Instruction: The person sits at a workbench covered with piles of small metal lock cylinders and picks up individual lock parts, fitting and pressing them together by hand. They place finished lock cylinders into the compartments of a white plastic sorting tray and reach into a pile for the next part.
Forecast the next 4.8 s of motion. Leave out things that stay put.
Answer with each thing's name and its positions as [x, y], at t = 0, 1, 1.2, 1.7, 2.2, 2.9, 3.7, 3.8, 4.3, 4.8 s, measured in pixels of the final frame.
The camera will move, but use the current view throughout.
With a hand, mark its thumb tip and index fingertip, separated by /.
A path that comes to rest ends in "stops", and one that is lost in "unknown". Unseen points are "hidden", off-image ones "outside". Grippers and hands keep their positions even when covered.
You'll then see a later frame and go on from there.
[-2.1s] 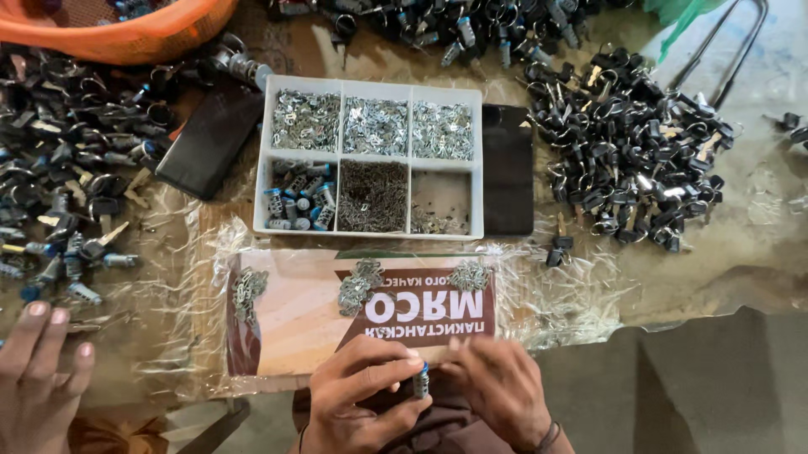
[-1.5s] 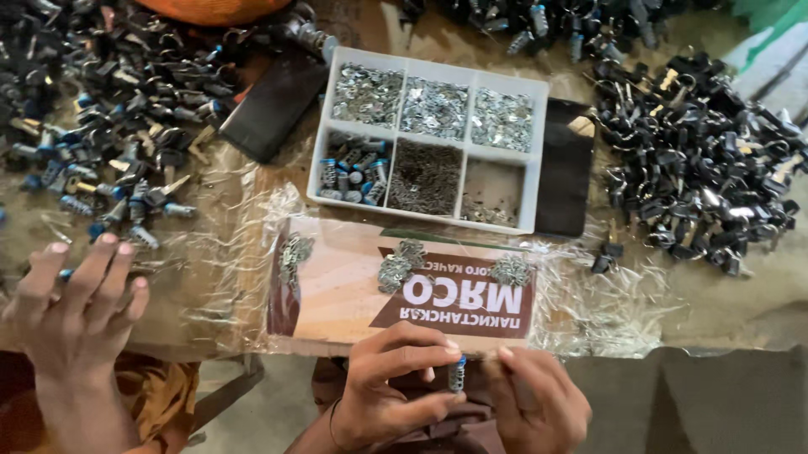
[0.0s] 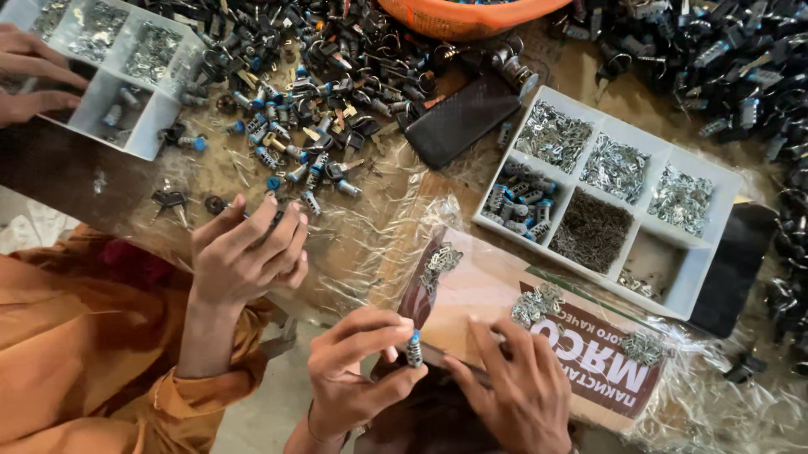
grey lock cylinder with blue cap: [414, 348] [502, 414] [532, 431] [550, 433] [557, 430] [537, 417] [551, 429] [553, 429] [559, 426] [571, 440]
left hand: [419, 366]/[406, 331] [498, 430]/[502, 392] [523, 448]/[534, 410] outside/[551, 411] [548, 446]/[562, 410] [532, 439]/[540, 396] [540, 446]/[552, 407] [539, 447]/[555, 408] [549, 450]/[565, 410] [549, 440]/[570, 430]
right hand: [444, 356]/[470, 314] [529, 431]/[540, 428] [558, 448]/[569, 444] [555, 441]/[577, 441] [554, 435]/[557, 413] [563, 432]/[578, 423] outside/[573, 453] outside/[573, 451] [568, 452]/[581, 431] [626, 435]/[638, 427]

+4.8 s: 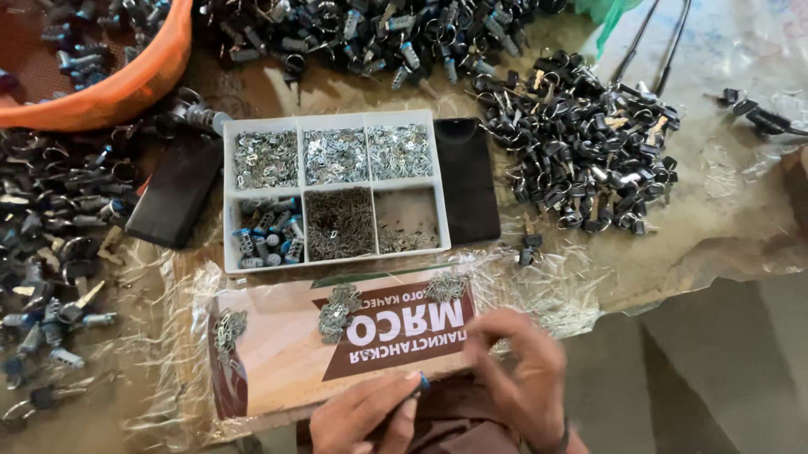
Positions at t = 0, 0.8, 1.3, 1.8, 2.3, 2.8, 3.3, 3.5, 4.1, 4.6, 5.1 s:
grey lock cylinder with blue cap: [418, 386] [405, 387] [396, 387] [405, 91] hidden hidden hidden hidden hidden hidden hidden
black-headed keys on a ring: [529, 248] [464, 372] [426, 374] [397, 60] hidden hidden hidden hidden hidden hidden hidden
grey lock cylinder with blue cap: hidden hidden hidden hidden hidden hidden hidden hidden [352, 257] [374, 284] [362, 266]
left hand: [405, 398]/[408, 380] [406, 391]/[405, 374] [395, 399]/[378, 384] [348, 390]/[329, 376] [377, 370]/[324, 326] [366, 331]/[310, 285] [306, 246]/[299, 241] [309, 240]/[300, 239] [311, 281]/[318, 262] [367, 302]/[354, 261] [361, 289]/[345, 246]
right hand: [473, 346]/[477, 334] [471, 372]/[470, 355] [431, 383]/[426, 364] [467, 239]/[468, 190] [440, 375]/[434, 360] [397, 366]/[397, 348] [371, 379]/[374, 352] [379, 344]/[381, 322] [378, 273]/[383, 241] [403, 290]/[406, 276] [380, 281]/[374, 262]

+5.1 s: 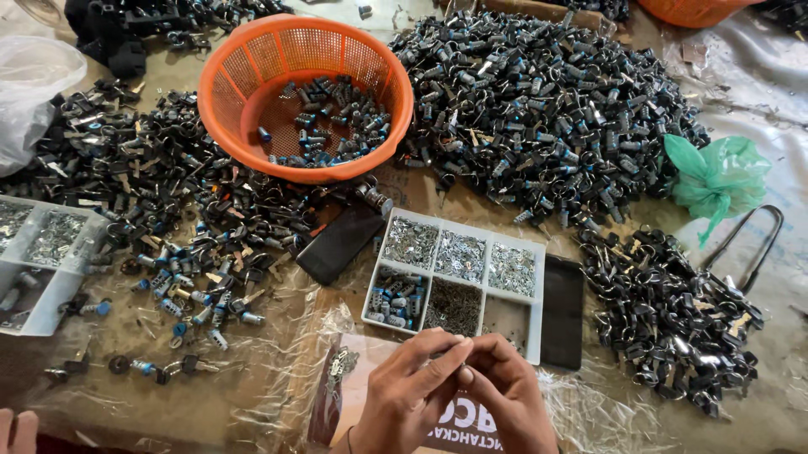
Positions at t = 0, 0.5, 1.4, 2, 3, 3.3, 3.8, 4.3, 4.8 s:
grey lock cylinder with blue cap: [460, 358] [442, 310] [442, 318] [434, 313] [435, 312] [432, 312] [433, 314] [439, 314] [436, 308]
left hand: [457, 378]/[466, 343] [436, 329]/[440, 294] [444, 332]/[440, 304] [441, 327]/[430, 295] [438, 323]/[432, 293] [435, 325]/[431, 294] [438, 326]/[434, 295] [439, 327]/[438, 299] [442, 319]/[435, 287]
right hand: [465, 374]/[461, 355] [452, 300]/[456, 292] [456, 318]/[458, 313] [457, 314]/[455, 315] [460, 316]/[460, 311] [455, 324]/[451, 320] [462, 321]/[456, 324] [459, 319]/[463, 311] [457, 298]/[461, 286]

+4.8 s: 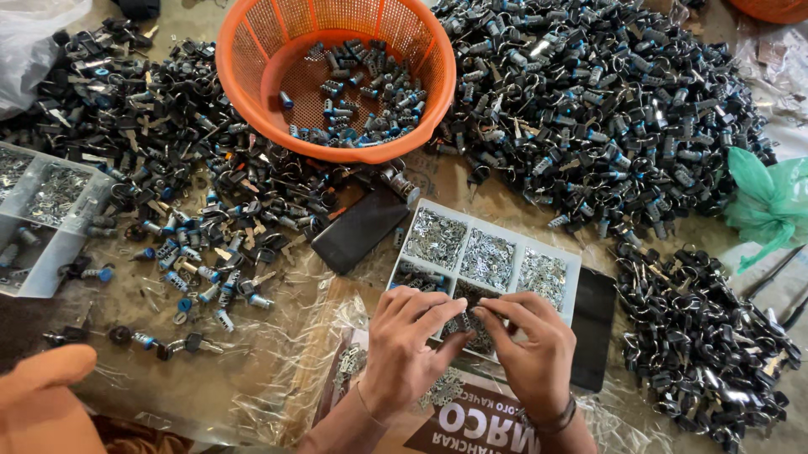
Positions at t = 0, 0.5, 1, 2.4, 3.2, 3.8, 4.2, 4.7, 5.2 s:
right hand: [483, 311]/[488, 299] [478, 329]/[475, 322] [478, 330]/[478, 323] [489, 336]/[496, 328] [498, 329]/[507, 323] [487, 326]/[497, 324] [484, 328]/[499, 328] [495, 326]/[505, 323] [487, 331]/[498, 329]

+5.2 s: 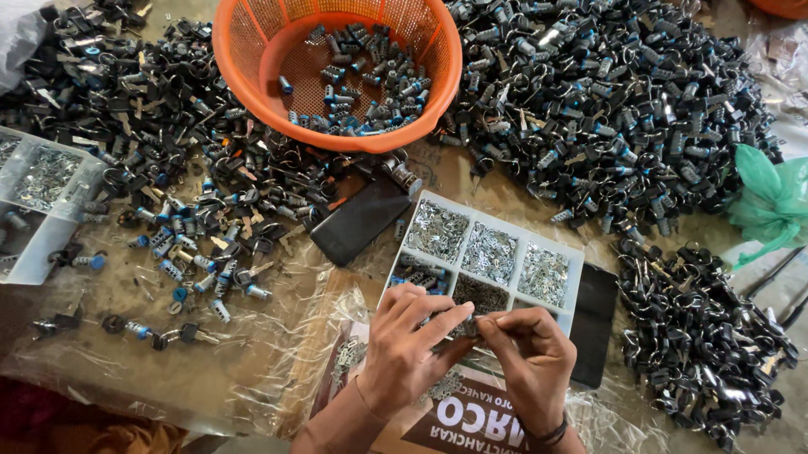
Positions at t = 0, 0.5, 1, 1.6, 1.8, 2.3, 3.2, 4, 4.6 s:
grey lock cylinder with blue cap: [463, 327] [462, 328] [460, 328] [460, 323] [461, 325] [435, 319] [435, 315] outside outside
left hand: [469, 341]/[466, 305] [471, 340]/[469, 307] [466, 336]/[466, 305] [464, 334]/[461, 300] [458, 340]/[452, 308] [447, 333]/[434, 301] [444, 329]/[431, 295] outside outside
right hand: [488, 326]/[499, 325] [482, 334]/[495, 330] [470, 331]/[481, 317] [496, 311]/[498, 312] [495, 309]/[502, 308] [599, 304]/[617, 298] [620, 437]/[618, 435] [603, 423]/[617, 410] [591, 428]/[607, 404]

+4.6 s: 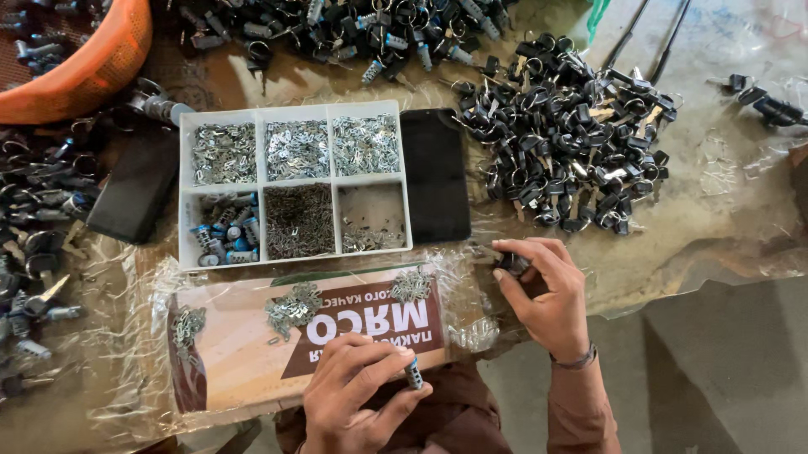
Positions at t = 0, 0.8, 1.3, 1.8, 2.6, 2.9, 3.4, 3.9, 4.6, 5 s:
grey lock cylinder with blue cap: [413, 372] [428, 375] [119, 451] [222, 408] [335, 412] [335, 411] [338, 403] [301, 416] [197, 419] [287, 409]
left hand: [427, 390]/[404, 354] [435, 396]/[419, 358] [161, 441]/[90, 444] [246, 420]/[201, 396] [348, 425]/[317, 391] [348, 425]/[318, 393] [347, 418]/[321, 390] [314, 430]/[279, 404] [225, 428]/[175, 413] [310, 421]/[267, 391]
right hand: [498, 274]/[501, 244] [500, 342]/[485, 324] [254, 394]/[239, 359] [331, 390]/[325, 384] [379, 401]/[383, 393] [368, 402]/[369, 391] [377, 389]/[371, 381] [370, 381]/[367, 365] [318, 376]/[310, 364] [332, 399]/[332, 388]

